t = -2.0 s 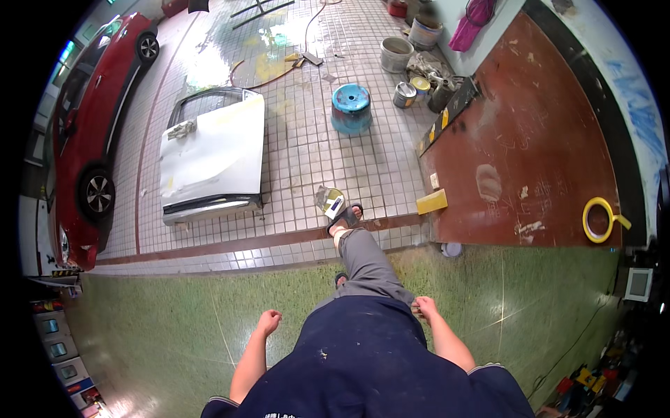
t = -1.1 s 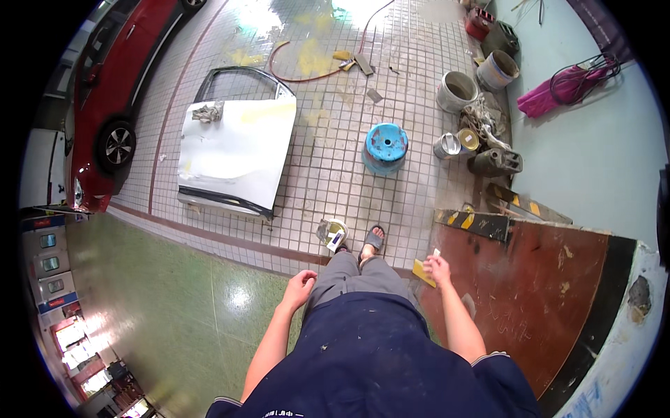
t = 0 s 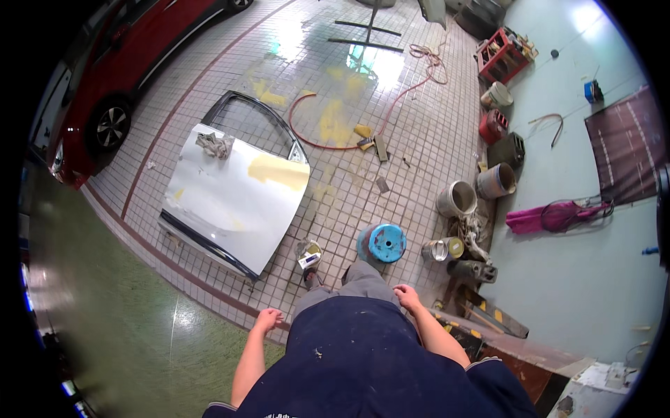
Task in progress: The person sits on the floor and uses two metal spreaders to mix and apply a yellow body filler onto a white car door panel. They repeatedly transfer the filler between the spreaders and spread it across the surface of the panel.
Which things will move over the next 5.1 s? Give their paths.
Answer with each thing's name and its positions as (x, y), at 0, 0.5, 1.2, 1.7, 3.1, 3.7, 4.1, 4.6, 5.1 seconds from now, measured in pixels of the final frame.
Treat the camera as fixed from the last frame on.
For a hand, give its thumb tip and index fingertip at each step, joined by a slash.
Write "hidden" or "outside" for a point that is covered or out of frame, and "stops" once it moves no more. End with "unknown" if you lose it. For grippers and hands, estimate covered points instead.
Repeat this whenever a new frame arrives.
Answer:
stained metal spreader: (304, 250) (304, 250) (304, 250) (304, 250) (314, 237) (322, 237) (333, 239) (347, 243) (357, 260)
dark metal spreader: (382, 185) (382, 185) (382, 185) hidden hidden (381, 185) (386, 183) (413, 205) (408, 248)
left hand: (281, 311)/(282, 315) (315, 273)/(315, 279) (372, 218)/(372, 216) (351, 224)/(346, 224) (307, 242)/(306, 240) (321, 252)/(320, 245) (337, 238)/(338, 233) (345, 253)/(337, 255) (352, 266)/(344, 272)
right hand: (395, 291)/(394, 289) (404, 234)/(406, 237) (390, 200)/(393, 198) (353, 216)/(356, 206) (367, 199)/(374, 187) (381, 190)/(389, 184) (389, 188)/(390, 188) (418, 205)/(406, 209) (414, 251)/(397, 258)

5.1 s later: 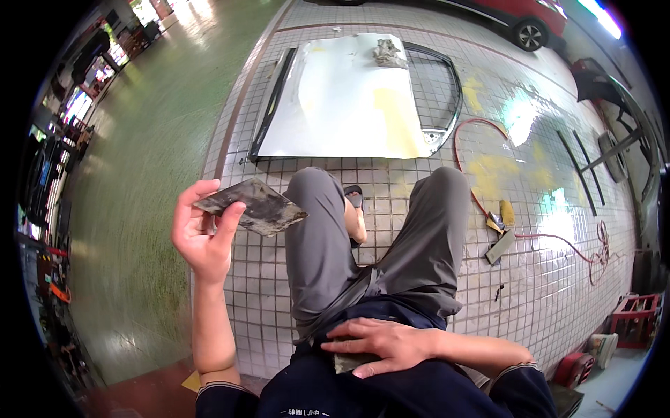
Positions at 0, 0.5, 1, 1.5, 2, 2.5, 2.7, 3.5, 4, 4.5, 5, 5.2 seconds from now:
stained metal spreader: (254, 207) (262, 251) (346, 215) (455, 155) (483, 148) (475, 142) (474, 141) (488, 166) (504, 173) (476, 155) (471, 147) (471, 143)
dark metal spreader: (354, 359) (383, 362) (451, 338) (517, 186) (508, 153) (493, 154) (487, 159) (511, 167) (522, 174) (507, 162) (494, 146) (486, 145)
left hand: (239, 205)/(213, 180) (254, 238)/(241, 207) (345, 196)/(347, 186) (466, 127)/(464, 129) (496, 130)/(500, 125) (483, 118)/(484, 115) (484, 118)/(484, 114) (499, 158)/(503, 141) (507, 174)/(517, 156) (489, 137)/(468, 137) (484, 142)/(460, 130) (484, 139)/(463, 126)
right hand: (358, 377)/(326, 342) (407, 373)/(376, 348) (455, 368)/(429, 347) (510, 195)/(499, 178) (502, 156)/(500, 157) (484, 154)/(486, 157) (477, 160)/(482, 164) (500, 162)/(507, 171) (525, 168)/(518, 169) (507, 167)/(508, 168) (485, 151)/(499, 149) (479, 151)/(488, 144)

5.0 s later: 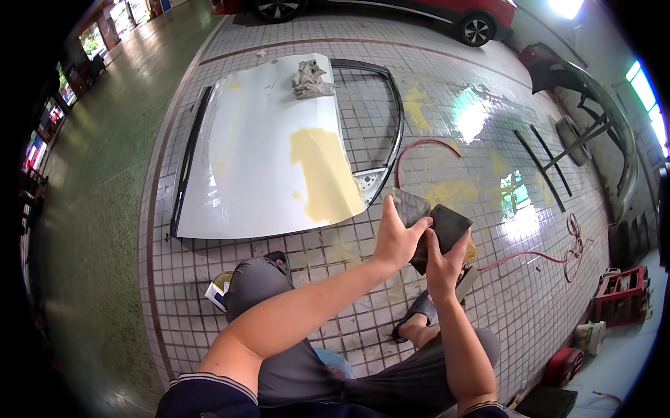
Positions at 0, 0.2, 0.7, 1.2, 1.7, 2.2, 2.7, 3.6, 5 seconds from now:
stained metal spreader: (412, 216) (411, 212) (422, 218) (416, 224) (411, 208) (420, 207) (411, 206) (404, 205) (394, 188)
dark metal spreader: (444, 236) (431, 241) (421, 267) (441, 243) (430, 239) (423, 260) (454, 230) (445, 212) (442, 211)
left hand: (429, 219)/(394, 198) (429, 216)/(398, 194) (436, 224)/(403, 197) (430, 216)/(390, 196) (424, 208)/(403, 188) (427, 205)/(414, 183) (416, 200)/(399, 182) (420, 200)/(381, 181) (409, 184)/(391, 169)
right hand: (432, 232)/(451, 219) (422, 234)/(436, 218) (423, 242)/(421, 236) (444, 226)/(444, 219) (432, 224)/(439, 215) (418, 233)/(418, 228) (465, 219)/(466, 211) (427, 231)/(441, 211) (475, 215)/(464, 203)

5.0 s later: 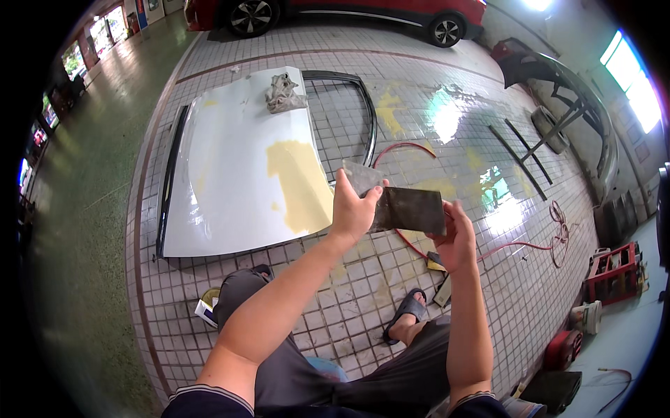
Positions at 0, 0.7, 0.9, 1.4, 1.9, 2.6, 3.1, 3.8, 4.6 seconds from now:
stained metal spreader: (365, 192) (369, 181) (380, 196) (398, 207) (405, 225) (426, 244) (422, 254) (415, 236) (393, 195)
dark metal spreader: (415, 210) (447, 215) (414, 228) (389, 240) (400, 248) (408, 266) (413, 265) (409, 261) (399, 220)
left hand: (379, 187)/(361, 174) (373, 171)/(365, 136) (380, 184)/(388, 153) (401, 198)/(408, 171) (408, 210)/(417, 190) (425, 228)/(442, 211) (423, 243)/(439, 224) (370, 194)/(432, 191) (359, 166)/(398, 154)
right hand: (447, 210)/(436, 200) (447, 209)/(455, 196) (413, 219)/(415, 210) (385, 229)/(396, 230) (390, 239)/(405, 239) (407, 252)/(413, 253) (412, 254)/(414, 253) (401, 250)/(414, 248) (391, 210)/(407, 210)

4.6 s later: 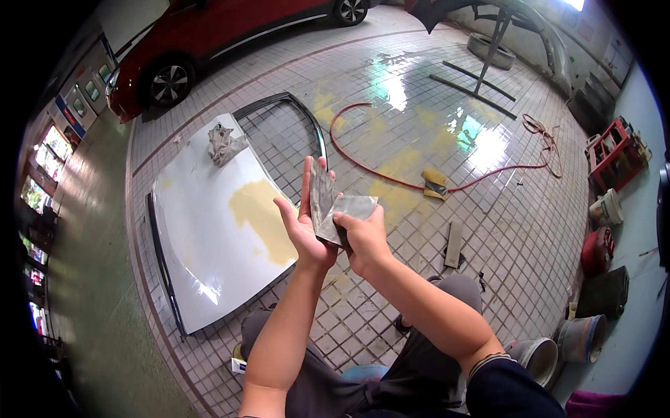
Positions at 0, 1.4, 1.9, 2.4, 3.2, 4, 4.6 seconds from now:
stained metal spreader: (322, 203) (294, 206) (325, 215) (307, 216) (331, 217) (289, 206) (270, 199)
dark metal spreader: (350, 218) (339, 219) (367, 186) (333, 220) (363, 209) (360, 196) (358, 202)
left hand: (274, 195)/(313, 161) (295, 234)/(285, 165) (315, 237)/(317, 174) (253, 232)/(298, 174) (334, 229)/(324, 183) (298, 196)/(260, 190) (267, 197)/(241, 176)
right hand: (336, 213)/(355, 204) (332, 214)/(350, 199) (359, 182)/(385, 168) (322, 223)/(341, 195) (353, 202)/(369, 190) (341, 197)/(345, 190) (361, 221)/(359, 203)

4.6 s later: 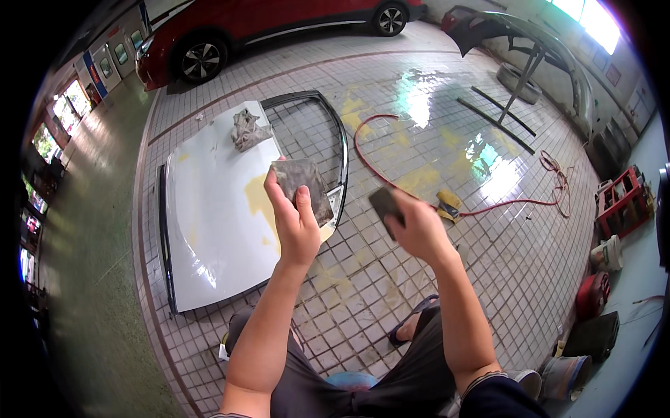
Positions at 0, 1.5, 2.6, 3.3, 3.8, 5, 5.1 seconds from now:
stained metal spreader: (305, 191) (318, 205) (318, 202) (337, 211) (318, 195) stops
dark metal spreader: (386, 210) (379, 208) (361, 226) (362, 240) (370, 217) (356, 223) (351, 233)
left hand: (302, 189)/(279, 162) (321, 186)/(325, 173) (333, 195)/(312, 179) (346, 209)/(332, 192) (330, 190)/(314, 175) (325, 191)/(305, 183) (328, 191)/(308, 184)
right hand: (386, 229)/(386, 212) (385, 197)/(376, 187) (357, 228)/(352, 206) (355, 240)/(353, 220) (375, 236)/(374, 223) (343, 233)/(350, 209) (345, 234)/(346, 212)

